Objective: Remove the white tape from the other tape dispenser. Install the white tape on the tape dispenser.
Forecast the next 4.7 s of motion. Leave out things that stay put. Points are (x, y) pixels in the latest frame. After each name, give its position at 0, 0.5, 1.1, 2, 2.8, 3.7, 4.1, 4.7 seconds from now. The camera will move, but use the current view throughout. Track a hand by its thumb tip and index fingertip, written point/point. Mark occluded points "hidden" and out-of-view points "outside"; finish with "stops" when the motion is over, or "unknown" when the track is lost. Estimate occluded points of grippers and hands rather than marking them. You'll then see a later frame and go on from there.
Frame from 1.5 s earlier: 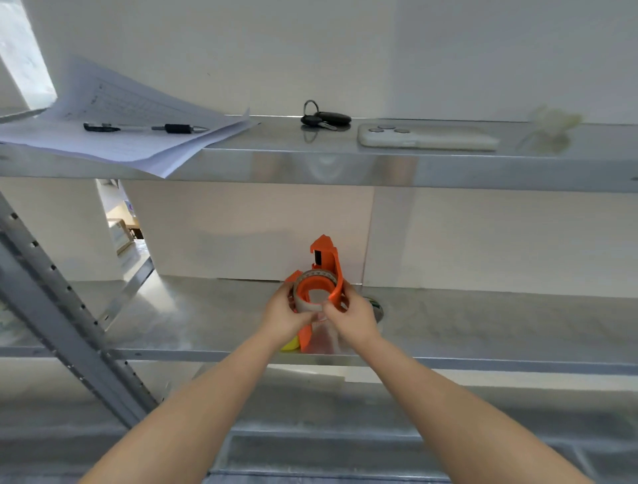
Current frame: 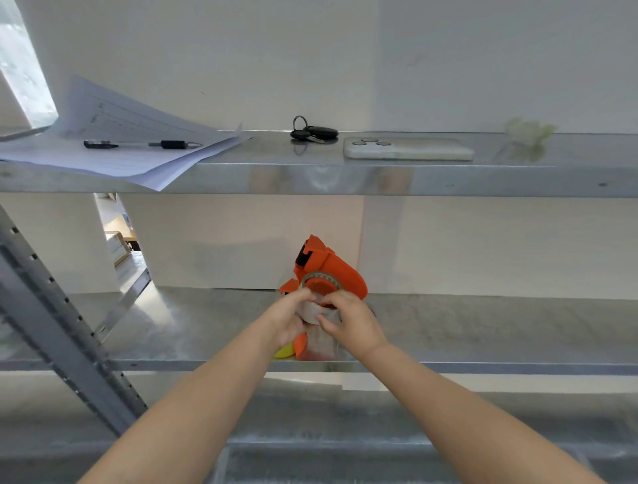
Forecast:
orange tape dispenser: (329, 273) (327, 299) (329, 284) (330, 279) (336, 278) (352, 292) (353, 308) (359, 298)
thin white tape roll with green patterned core: (319, 296) (327, 304) (374, 289) (426, 322) (418, 319) stops
thick whitish tape roll with green labels: (365, 323) (365, 323) (365, 323) (365, 323) (364, 288) (351, 292) (345, 300) (342, 307)
left hand: (319, 298)/(324, 294) (316, 284)/(325, 283) (321, 276)/(321, 274) (319, 271)/(321, 269) (333, 280)/(333, 278) (356, 283)/(348, 279) (354, 286)/(346, 284) (357, 305)/(338, 291)
right hand: (317, 313)/(318, 301) (331, 301)/(338, 303) (373, 301)/(374, 297) (394, 334)/(388, 312) (370, 286)/(364, 288) (348, 278)/(360, 248) (356, 259)/(355, 271) (377, 240)/(375, 252)

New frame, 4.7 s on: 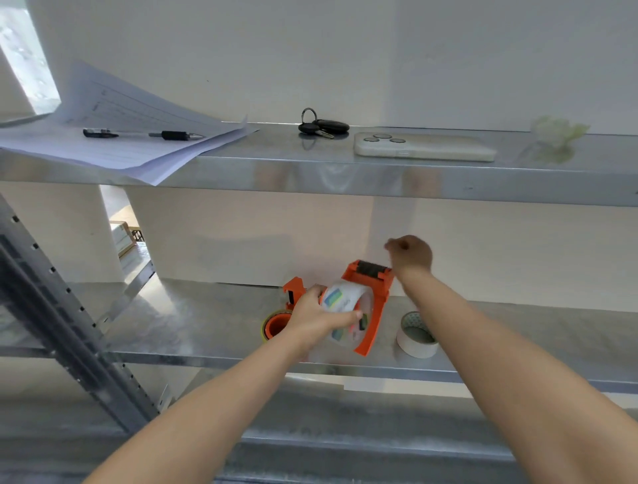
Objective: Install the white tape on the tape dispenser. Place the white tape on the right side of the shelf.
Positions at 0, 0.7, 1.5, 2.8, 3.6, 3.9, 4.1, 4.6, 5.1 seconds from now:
orange tape dispenser: (365, 302) (363, 301) (359, 298) (358, 319) (356, 320) (356, 320) (356, 320) hidden hidden
thin white tape roll with green patterned core: (418, 334) (418, 334) (418, 334) (418, 334) (469, 314) (560, 316) outside outside outside
thick whitish tape roll with green labels: (347, 312) (344, 309) (333, 306) (351, 332) (351, 330) (351, 330) (351, 330) hidden hidden
left hand: (363, 310)/(343, 294) (359, 322)/(339, 298) (341, 300)/(329, 290) (340, 316)/(323, 317) (445, 347)/(433, 319) (521, 353)/(504, 320) (587, 355)/(567, 324) outside outside
right hand: (386, 241)/(384, 254) (389, 252)/(380, 258) (371, 290)/(357, 291) (374, 316)/(378, 305) (444, 350)/(456, 330) (516, 352)/(533, 334) (579, 353)/(598, 336) outside outside

